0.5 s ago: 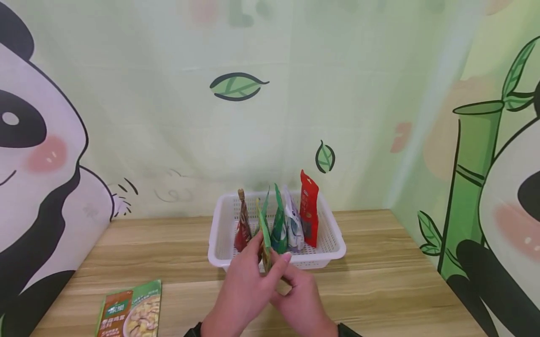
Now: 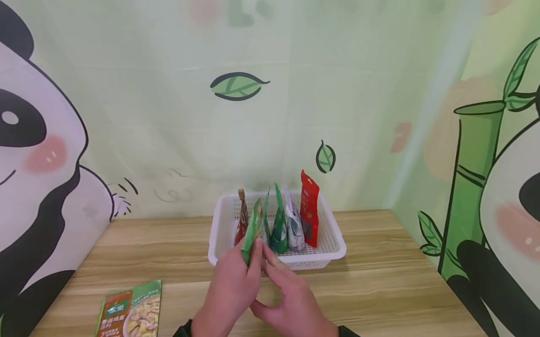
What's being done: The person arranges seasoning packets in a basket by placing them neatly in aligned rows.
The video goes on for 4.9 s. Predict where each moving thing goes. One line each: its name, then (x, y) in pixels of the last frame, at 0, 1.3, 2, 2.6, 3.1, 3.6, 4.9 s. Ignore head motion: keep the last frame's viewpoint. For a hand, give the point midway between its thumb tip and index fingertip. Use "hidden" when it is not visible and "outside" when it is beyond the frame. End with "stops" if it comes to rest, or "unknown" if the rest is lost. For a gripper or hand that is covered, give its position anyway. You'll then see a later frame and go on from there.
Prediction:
yellow and green corn soup packet: (252, 234) (227, 241) (219, 224) (222, 219) (228, 220) (231, 225) (236, 226)
left hand: (262, 238) (225, 234) (218, 211) (221, 205) (227, 207) (230, 213) (238, 222)
right hand: (251, 269) (300, 257) stops

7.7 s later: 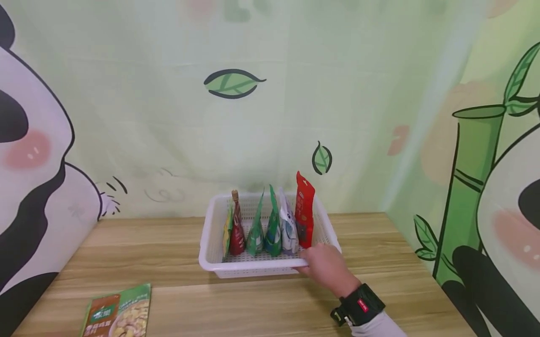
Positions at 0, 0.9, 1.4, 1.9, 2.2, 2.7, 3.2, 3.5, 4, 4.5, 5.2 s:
brown and green mushroom soup packet: (117, 316) hidden hidden (168, 309) (194, 302) (221, 294) (239, 266) (247, 247) (264, 238) (267, 241) (270, 238)
right hand: (294, 260) (295, 259) (294, 259) (293, 259) (294, 259) (294, 259) (293, 259) (288, 263) (289, 249) (272, 251) (270, 246)

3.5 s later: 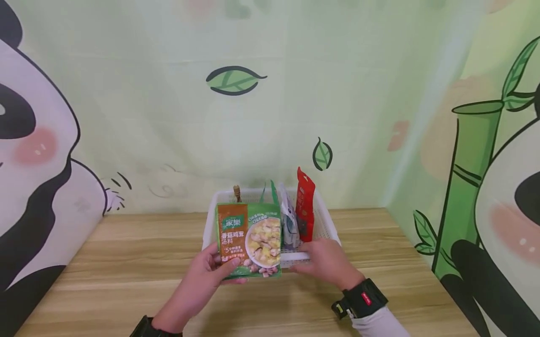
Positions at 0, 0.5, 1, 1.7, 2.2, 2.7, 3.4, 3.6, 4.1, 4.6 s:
brown and green mushroom soup packet: (249, 241) (265, 232) (268, 236) (271, 232) (268, 230) (258, 234) (240, 225) (234, 228) (230, 232) (219, 223)
left hand: (241, 242) (255, 234) (257, 237) (249, 232) (265, 226) (271, 223) (247, 238) (244, 237) (238, 244) (228, 231)
right hand: (289, 257) (289, 244) (273, 245) (271, 240) (267, 246) (257, 253) (263, 250) (275, 248) (287, 259) (291, 253)

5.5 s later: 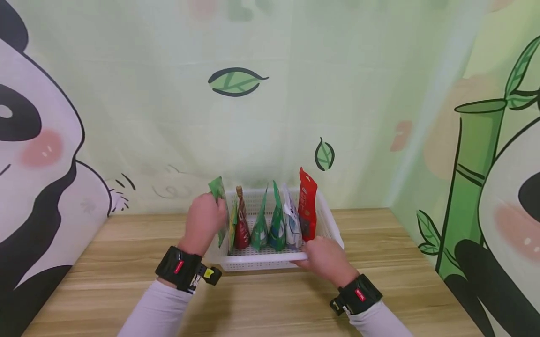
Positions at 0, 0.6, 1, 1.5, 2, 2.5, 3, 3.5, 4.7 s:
brown and green mushroom soup packet: (219, 212) (224, 214) (225, 215) (227, 218) (230, 220) (228, 220) stops
left hand: (220, 203) (224, 206) (225, 208) (225, 216) (226, 221) (227, 223) (220, 225) stops

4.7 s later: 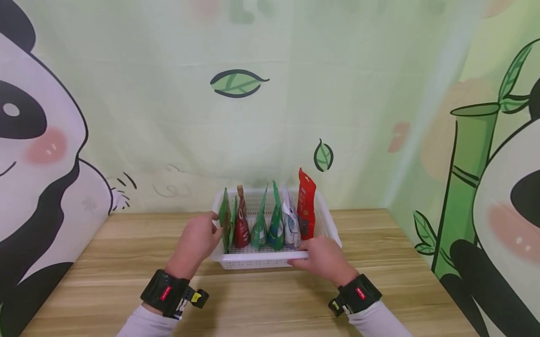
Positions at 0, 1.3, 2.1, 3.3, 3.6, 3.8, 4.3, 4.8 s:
left hand: (221, 220) (234, 220) (228, 223) (231, 223) (229, 225) (226, 224) (221, 220) (220, 219)

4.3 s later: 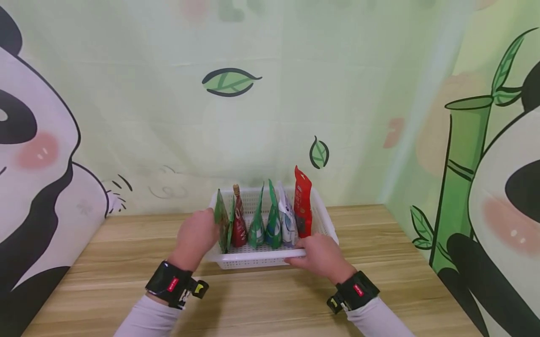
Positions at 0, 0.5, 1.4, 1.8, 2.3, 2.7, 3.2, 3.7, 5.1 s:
brown and green mushroom soup packet: (221, 221) (221, 222) (231, 219) (234, 219) (228, 221) stops
left hand: (217, 220) (216, 219) (230, 220) (232, 225) (226, 227) (221, 222) (222, 220) stops

